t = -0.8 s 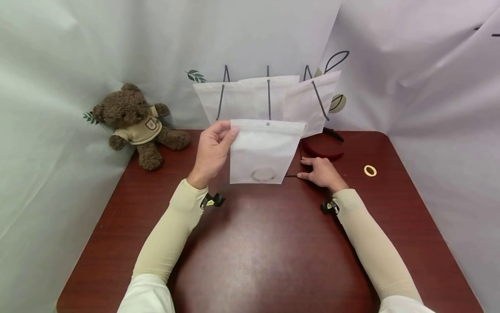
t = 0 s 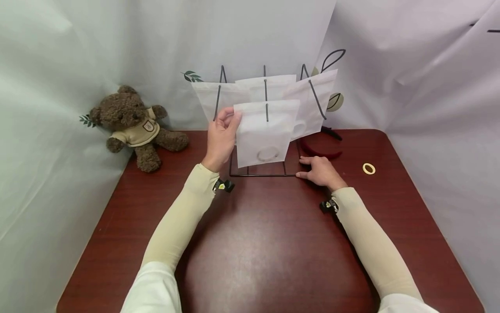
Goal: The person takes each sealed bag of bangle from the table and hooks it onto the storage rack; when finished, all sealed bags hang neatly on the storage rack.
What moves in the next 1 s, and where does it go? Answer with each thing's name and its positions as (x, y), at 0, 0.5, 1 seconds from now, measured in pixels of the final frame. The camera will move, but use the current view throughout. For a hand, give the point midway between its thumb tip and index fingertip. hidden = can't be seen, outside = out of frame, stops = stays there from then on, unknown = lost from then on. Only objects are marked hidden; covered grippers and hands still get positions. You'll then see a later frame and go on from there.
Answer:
white sealed bag with bangle: (265, 134) (264, 126) (264, 118)
left hand: (238, 110) (236, 99) (237, 92)

